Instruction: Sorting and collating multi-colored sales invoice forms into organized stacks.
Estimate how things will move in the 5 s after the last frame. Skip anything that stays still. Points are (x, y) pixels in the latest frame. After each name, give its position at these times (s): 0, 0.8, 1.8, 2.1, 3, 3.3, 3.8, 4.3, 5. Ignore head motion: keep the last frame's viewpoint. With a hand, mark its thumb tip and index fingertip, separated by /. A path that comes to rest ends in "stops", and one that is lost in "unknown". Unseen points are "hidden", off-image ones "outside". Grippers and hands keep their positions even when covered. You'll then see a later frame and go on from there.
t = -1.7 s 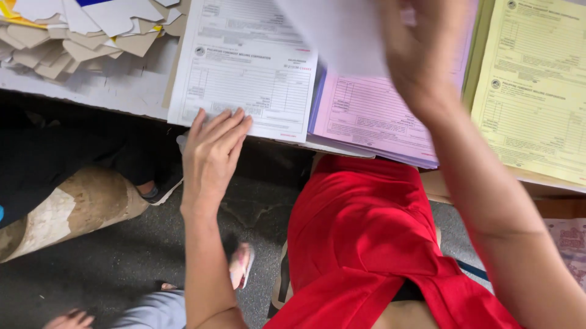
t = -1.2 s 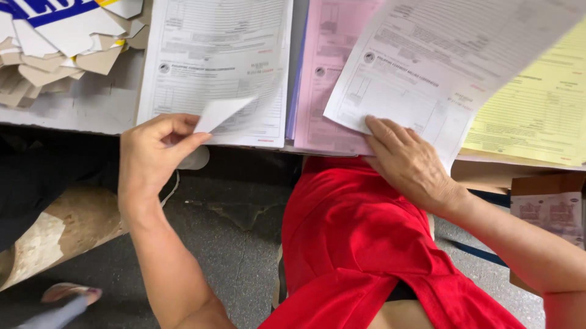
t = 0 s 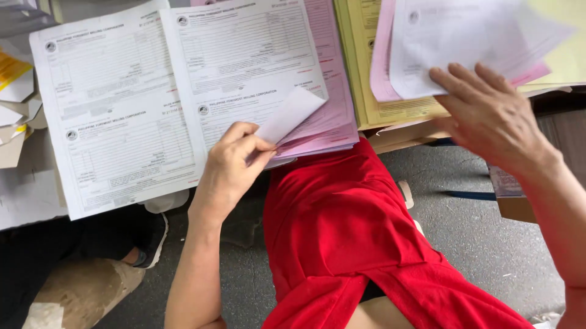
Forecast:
first bundle of white, pink and yellow invoices: (467, 37) (455, 49) (446, 51) (444, 52) (468, 52) (482, 54) (270, 57) (435, 51) (359, 28)
white invoice sheet: (114, 110) (114, 110) (118, 119) (119, 114) (260, 77) (255, 77) hidden hidden hidden
white invoice sheet: hidden hidden hidden hidden (122, 113) (122, 113) (122, 113) (65, 120) (258, 91)
left hand: (274, 152)/(271, 146) (278, 160)/(287, 144) (132, 217)/(126, 199) (133, 213)/(124, 204) (270, 157)/(264, 153) (271, 152)/(262, 150) (178, 207)/(148, 175) (93, 191)/(84, 183) (269, 166)/(282, 145)
right hand: (436, 121)/(445, 92) (448, 62)/(442, 34) unknown

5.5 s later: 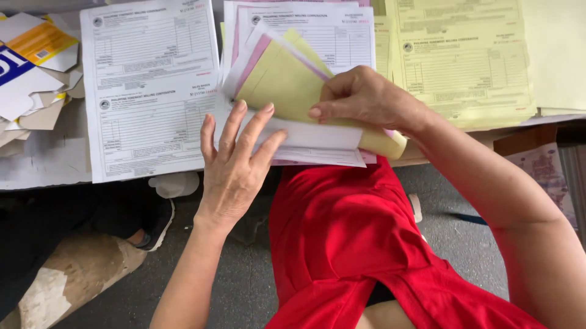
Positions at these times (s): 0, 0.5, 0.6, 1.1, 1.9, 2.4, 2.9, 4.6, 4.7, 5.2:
first bundle of white, pink and yellow invoices: (302, 82) (301, 65) (317, 40) (318, 78) (500, 62) (468, 57) (468, 58) (430, 24) (379, 33) (422, 8)
white invoice sheet: (298, 146) (296, 137) (282, 98) hidden hidden hidden hidden hidden hidden hidden
white invoice sheet: (151, 91) (151, 91) (151, 91) (83, 78) (287, 61) (291, 70) (284, 49) hidden hidden hidden
pink invoice sheet: hidden hidden hidden hidden (331, 127) (341, 116) (307, 54) hidden hidden hidden
left hand: (261, 145)/(283, 127) (268, 142)/(273, 136) (242, 135)/(249, 130) (89, 138)/(50, 114) (280, 143)/(287, 127) (285, 141)/(283, 134) (260, 107)/(252, 107) unknown
right hand: (316, 118)/(330, 118) (327, 88)/(327, 79) (369, 35)/(366, 30) (332, 158)/(331, 149) (494, 80)/(509, 54) (479, 128)/(482, 120) (501, 96)/(504, 82) (517, 37)/(536, 3) (519, 27)/outside (538, 4)/outside

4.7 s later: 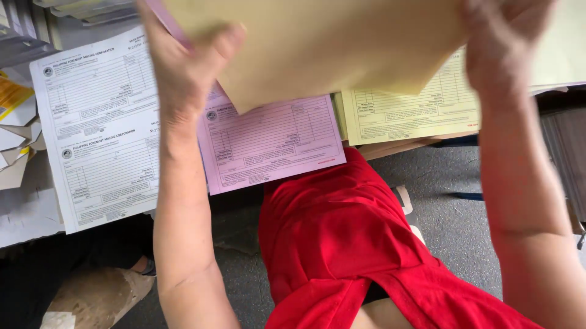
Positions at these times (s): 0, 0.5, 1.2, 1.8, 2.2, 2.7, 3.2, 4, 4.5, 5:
first bundle of white, pink and yellow invoices: (320, 46) (352, 19) (404, 17) (535, 2) (535, 2) (535, 2) (535, 2) hidden hidden hidden
second bundle of white, pink and yellow invoices: hidden hidden hidden (132, 129) (132, 129) (132, 129) (126, 125) (279, 85) (271, 89) (343, 63)
white invoice sheet: hidden hidden hidden hidden hidden hidden hidden (130, 151) (76, 135) (221, 94)
left hand: (232, 28)/outside (248, 33)/outside (260, 81)/(200, 33) (270, 146)/(249, 115) (178, 176)/(164, 157) (105, 237)/(91, 228) (123, 219)/(113, 204) (154, 221)/(143, 216) (91, 195)/(74, 176) (223, 171)/(232, 159)
right hand: (458, 20)/outside outside outside (569, 41)/outside (223, 151)/(201, 135) (163, 198)/(167, 188) (143, 194)/(153, 182) (292, 177)/(279, 154) (283, 156)/(304, 143) (369, 42)/(371, 38)

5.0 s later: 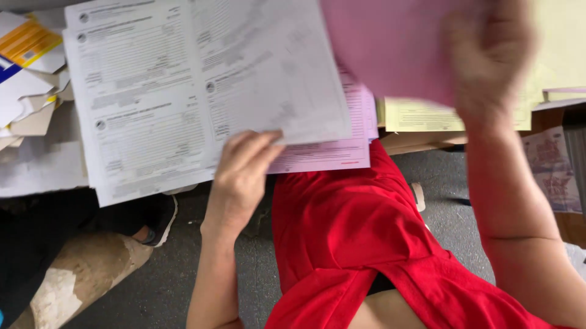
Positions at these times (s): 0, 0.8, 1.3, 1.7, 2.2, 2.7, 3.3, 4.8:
second bundle of white, pink and yellow invoices: (403, 46) (481, 61) (481, 57) (286, 71) (536, 21) (478, 44) (343, 31) (470, 65)
white invoice sheet: (270, 64) (291, 74) (295, 74) hidden hidden hidden hidden hidden
white invoice sheet: (142, 105) (142, 105) (142, 105) (142, 105) (135, 92) (262, 79) (279, 109) hidden
white invoice sheet: hidden hidden hidden hidden hidden (151, 91) (151, 91) (165, 104)
left hand: (260, 147)/(272, 135) (295, 167)/(294, 147) (285, 155)/(284, 145) (230, 175)/(207, 152) (127, 164)/(115, 160) (306, 175)/(310, 147) (297, 154)/(301, 152) (185, 184)/(181, 174)
right hand: (443, 25)/(446, 20) (465, 128)/(475, 122) (468, 56)/(477, 20) (308, 121)/(299, 98) (490, 66)/(484, 57) (470, 128)/(476, 123) (360, 122)/(338, 99) (489, 131)/(489, 124)

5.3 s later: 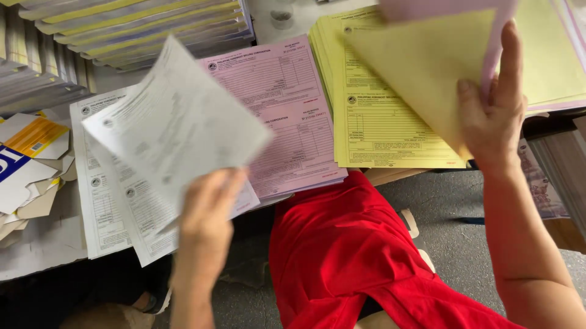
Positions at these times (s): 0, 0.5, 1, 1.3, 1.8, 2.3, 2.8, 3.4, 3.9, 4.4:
second bundle of white, pink and yellow invoices: (435, 59) (275, 112) (237, 72) (274, 113) (268, 104) (259, 88) (346, 55) (374, 76) (374, 79) hidden
white invoice sheet: (179, 128) (198, 146) hidden hidden hidden hidden hidden hidden hidden hidden
white invoice sheet: hidden (164, 188) (191, 148) (118, 182) (69, 163) (129, 124) (236, 113) (212, 101) (211, 98) (336, 77)
pink invoice sheet: hidden hidden hidden hidden hidden (263, 146) (263, 146) (266, 147) (228, 90) (404, 90)
left hand: (220, 198)/(238, 173) (265, 204)/(260, 188) (154, 238)/(157, 217) (50, 287)/(40, 279) (82, 219)/(79, 205) (172, 181)/(174, 162) (259, 183)/(265, 168) (254, 158)/(240, 160) (211, 145)/(185, 110) (360, 160)/(365, 133)
right hand: (454, 87)/(467, 51) (304, 167)/(285, 155) (294, 116)/(269, 86) (306, 183)/(307, 176) (295, 163)/(297, 158) (286, 110)/(283, 96) (363, 30)/(378, 53) (399, 147)/(396, 109) (402, 125)/(409, 122) (453, 37)/(404, 27)

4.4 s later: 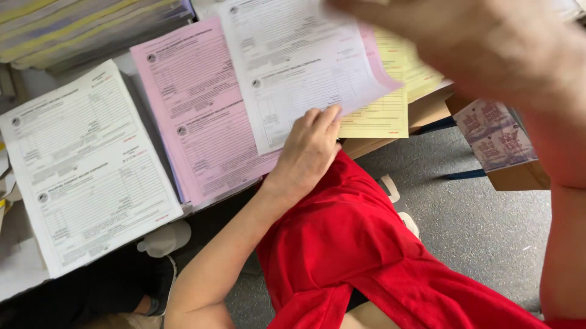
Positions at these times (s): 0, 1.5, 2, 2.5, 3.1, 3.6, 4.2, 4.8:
second bundle of white, pink and yellow invoices: hidden (222, 48) (237, 42) (174, 48) (237, 68) (260, 86) (259, 92) (266, 108)
left hand: (337, 148)/(337, 120) (133, 42)/(47, 14) (200, 26)/outside (26, 95)/(27, 73) (155, 104)/(111, 89) (176, 130)/(161, 119) (195, 126)/(188, 119) (202, 135)/(194, 128)
right hand: (404, 6)/(351, 2) outside/(372, 3) (251, 121)/(248, 50) outside (335, 24)/outside (329, 53)/(334, 18) (318, 69)/(314, 53) (322, 85)/(323, 73)

